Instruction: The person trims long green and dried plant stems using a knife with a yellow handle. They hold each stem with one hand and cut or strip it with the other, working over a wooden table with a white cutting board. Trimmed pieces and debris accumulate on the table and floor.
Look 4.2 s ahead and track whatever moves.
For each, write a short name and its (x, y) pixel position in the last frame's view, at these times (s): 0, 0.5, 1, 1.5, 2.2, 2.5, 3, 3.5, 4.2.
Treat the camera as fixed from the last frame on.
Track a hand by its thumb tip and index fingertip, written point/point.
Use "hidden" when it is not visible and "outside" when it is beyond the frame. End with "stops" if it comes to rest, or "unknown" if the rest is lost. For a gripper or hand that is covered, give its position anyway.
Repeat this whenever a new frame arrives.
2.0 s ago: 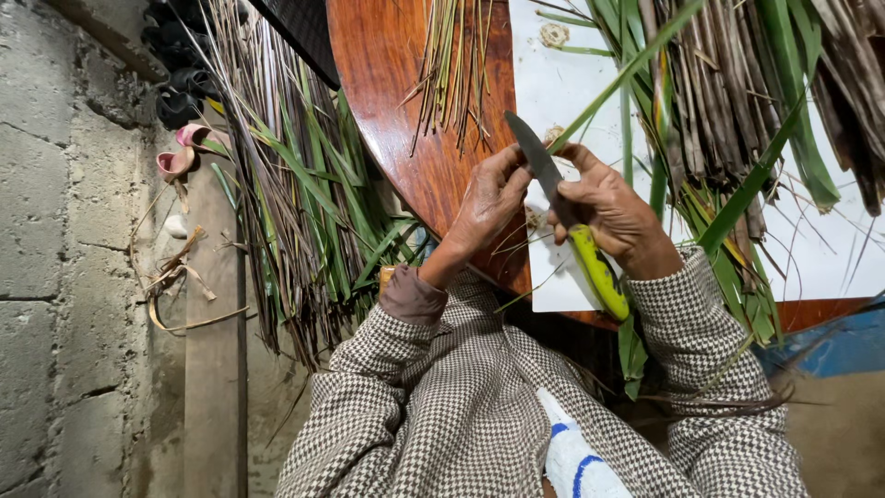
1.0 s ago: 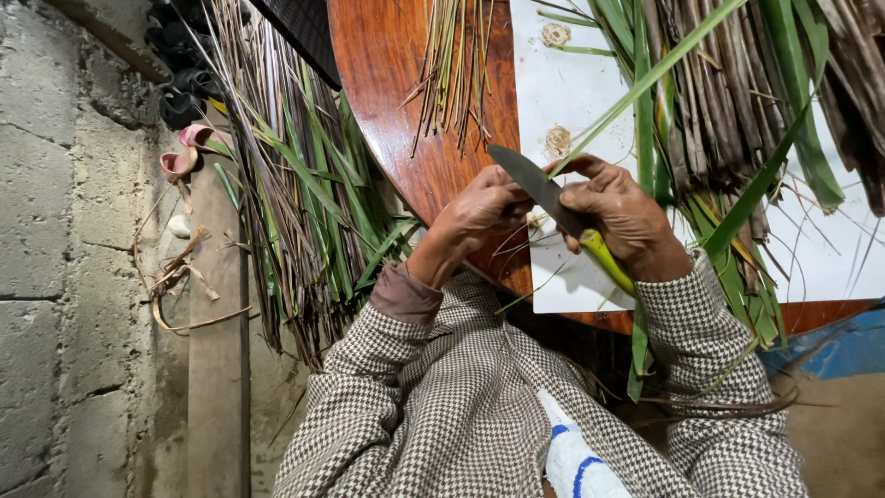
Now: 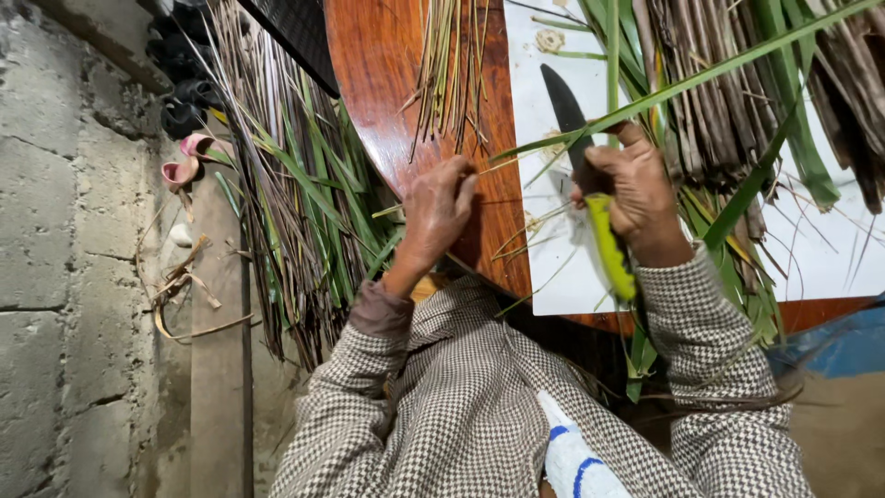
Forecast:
knife with yellow handle: (593, 191) (565, 207) (561, 195) (579, 205) (633, 173) (592, 198) (561, 222) (586, 206) (620, 185)
long green palm leaf with thin midrib: (684, 86) (631, 99) (586, 101) (616, 108) (545, 165) (562, 138) (579, 148) (564, 150) (523, 178)
left hand: (473, 181)/(474, 177) (528, 159)/(526, 159) (525, 153)/(525, 151) (529, 173)/(531, 181) (442, 222)/(441, 228) (485, 187)/(484, 190) (510, 182)/(510, 173) (500, 202)/(496, 204) (418, 251)/(419, 252)
right hand: (587, 150)/(599, 124) (554, 168)/(558, 154) (549, 157)/(549, 140) (564, 170)/(563, 153) (628, 138)/(629, 126) (580, 164)/(582, 142) (540, 188)/(535, 164) (572, 168)/(569, 145) (610, 149)/(614, 123)

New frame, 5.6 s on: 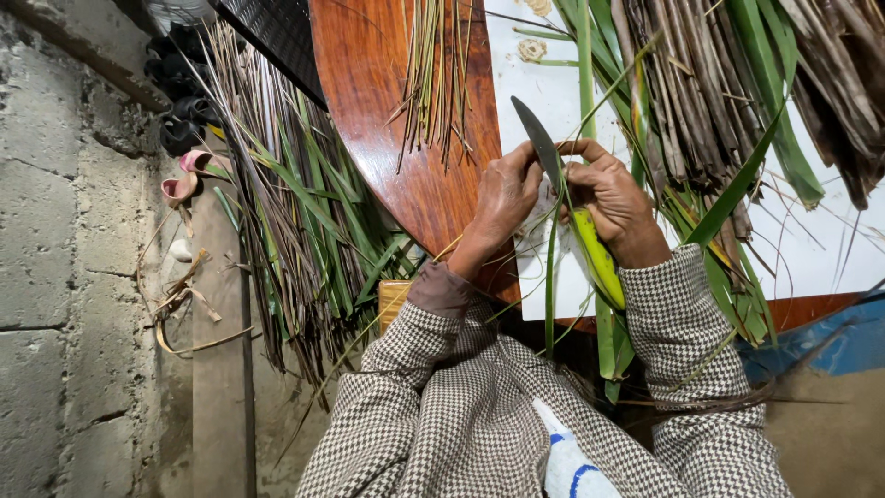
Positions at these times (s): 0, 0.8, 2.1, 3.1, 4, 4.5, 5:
knife with yellow handle: (574, 205) (611, 185) (587, 198) (575, 209) (564, 224) (678, 157) (648, 166)
long green palm leaf with thin midrib: (484, 221) (451, 252) (430, 241) (434, 244) (433, 246) (580, 144) (322, 141)
left hand: (540, 166)/(544, 158) (510, 219)/(510, 216) (495, 192)/(493, 197) (504, 192)/(502, 195) (511, 182)/(510, 186) (433, 211)/(433, 216) (330, 121)/(330, 118)
right hand: (564, 169)/(563, 150) (612, 148)/(612, 130) (580, 162)/(572, 134) (563, 176)/(554, 152) (544, 192)/(533, 166) (702, 113)/(713, 87) (661, 129)/(659, 101)

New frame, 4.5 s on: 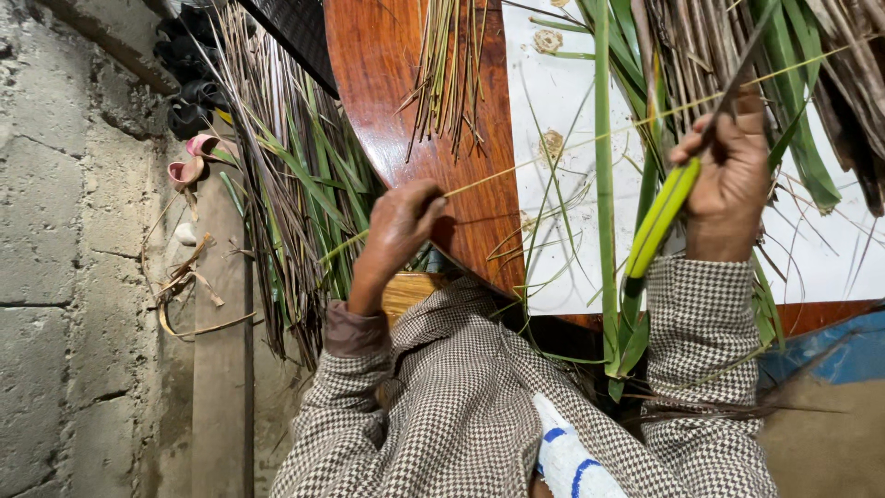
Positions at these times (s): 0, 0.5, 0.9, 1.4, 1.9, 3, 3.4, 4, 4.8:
knife with yellow handle: (694, 155) (664, 163) (611, 198) (610, 193) (611, 194) (633, 185) (606, 199) (595, 212) (653, 169)
long green palm leaf with thin midrib: (595, 138) (335, 125) (350, 171) (466, 180) (471, 203) (451, 245) (438, 240) (457, 243) (440, 246)
left hand: (443, 202)/(442, 206) (344, 105)/(344, 102) (465, 138)/(466, 132) (561, 204)/(569, 202) (538, 171)/(541, 168) (509, 221)/(512, 212) (505, 198)/(506, 200) (528, 195)/(535, 198) (498, 201)/(496, 219)
right hand: (721, 110)/(734, 84) (679, 126)/(678, 97) (607, 163)/(594, 131) (609, 158)/(602, 130) (610, 160)/(603, 133) (631, 146)/(634, 129) (603, 154)/(593, 125) (579, 182)/(568, 154) (659, 130)/(660, 109)

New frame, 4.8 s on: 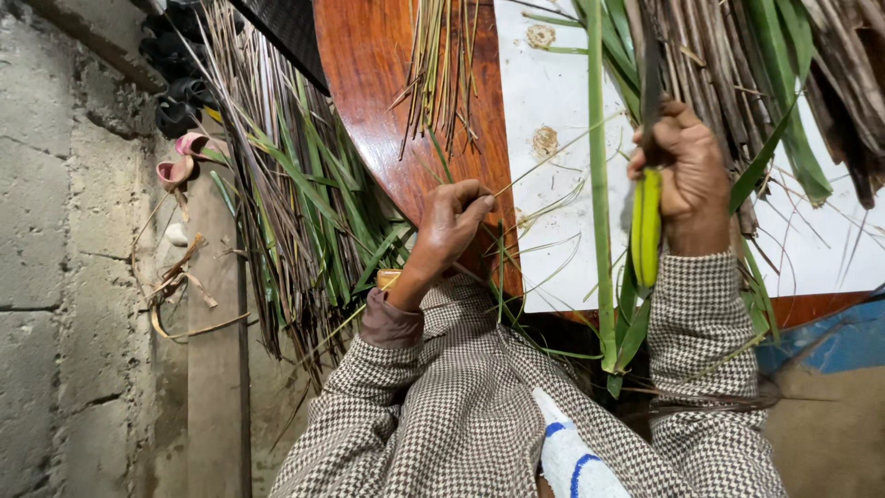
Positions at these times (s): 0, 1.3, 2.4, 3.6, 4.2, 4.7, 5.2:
knife with yellow handle: (649, 163) (668, 155) (635, 172) (629, 197) (638, 187) (707, 174) (666, 196)
long green palm leaf with thin midrib: (436, 242) (298, 311) hidden hidden hidden hidden hidden
green leaf strip: (600, 194) (600, 194) (600, 194) (659, 331) (666, 276) stops
left hand: (494, 197)/(492, 214) (427, 199)/(433, 202) unknown
right hand: (655, 124)/(655, 103) (674, 122)/(671, 106) (645, 138)/(641, 124) (619, 161)/(609, 144) (636, 146)/(650, 133) (706, 126)/(710, 119) (654, 148)/(653, 145)

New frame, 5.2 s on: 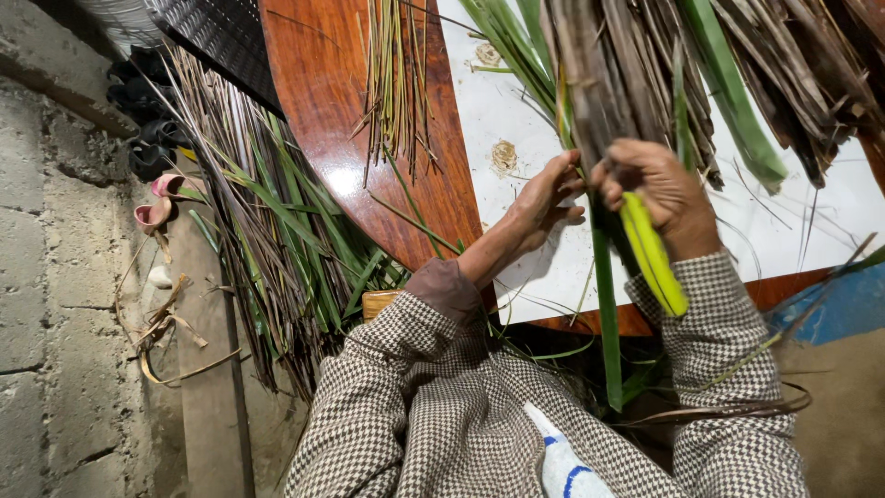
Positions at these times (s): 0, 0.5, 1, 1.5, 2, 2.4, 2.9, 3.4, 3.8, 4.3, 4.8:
knife with yellow handle: (625, 194) (602, 215) (612, 230) (625, 260) (656, 226) (657, 175) (679, 182) (624, 211) (575, 245) (568, 248) (567, 251)
long dried brown palm leaf: hidden hidden hidden (597, 29) (563, 51) (562, 57) (537, 46) (571, 48) (593, 68) (619, 79) (620, 85)
bunch of dried palm leaves: (622, 83) (617, 83) (641, 78) (671, 82) (638, 85) stops
left hand: (569, 149)/(582, 158) (543, 106)/(536, 114) (598, 77)/(596, 90) (608, 48)/(590, 26) (576, 30)/(553, 30) (582, 101)/(556, 76) (534, 98)/(535, 73) (521, 110)/(518, 111) (486, 145)/(492, 136) (498, 155)/(498, 144) (492, 157)/(492, 153)
right hand: (607, 149)/(606, 146) (591, 177)/(591, 145) (592, 193)/(589, 173) (601, 220)/(598, 204) (645, 181)/(636, 165) (656, 134)/(650, 113) (681, 140)/(675, 121) (615, 167)/(604, 146) (557, 206)/(551, 175) (550, 210)/(540, 168) (550, 215)/(539, 174)

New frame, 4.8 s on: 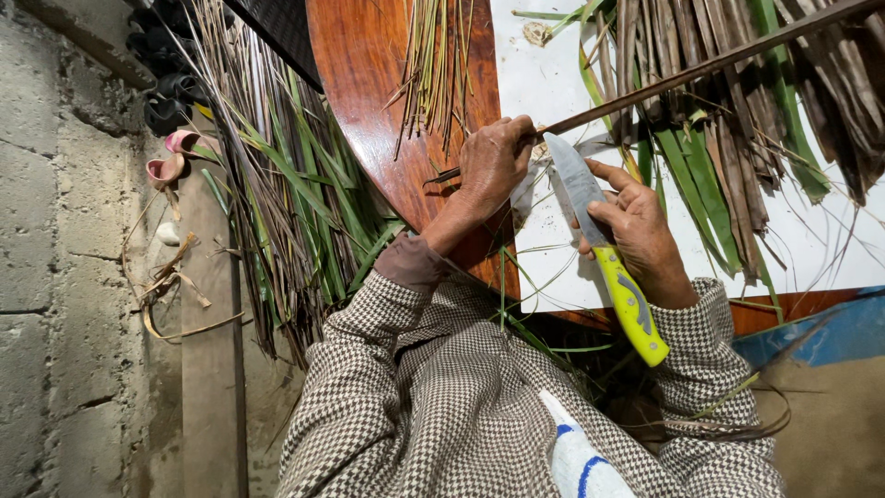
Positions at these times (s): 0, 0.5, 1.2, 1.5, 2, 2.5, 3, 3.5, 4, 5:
knife with yellow handle: (603, 246) (602, 248) (592, 253) (582, 251) (590, 229) (596, 219) (618, 207) (580, 217) (592, 218) (602, 211)
long dried brown palm leaf: (678, 80) (677, 81) (647, 71) (628, 64) (649, 90) (638, 99) (632, 116) (601, 135) (605, 137) (556, 143)
left hand: (532, 143)/(533, 139) (534, 145)/(532, 141) (524, 151)/(521, 150) (521, 152)/(519, 151) (552, 173)/(549, 174) (523, 184)/(522, 188) (390, 222)/(393, 218) (518, 165)/(525, 155) (552, 150)/(538, 155) (533, 159)/(533, 154)
right hand: (589, 207)/(583, 165) (589, 207)/(583, 166) (577, 211)/(572, 169) (574, 208)/(568, 172) (583, 184)/(586, 157) (577, 173)/(575, 156) (608, 159)/(614, 144) (578, 168)/(577, 154) (584, 167)/(583, 156) (606, 160)/(608, 147)

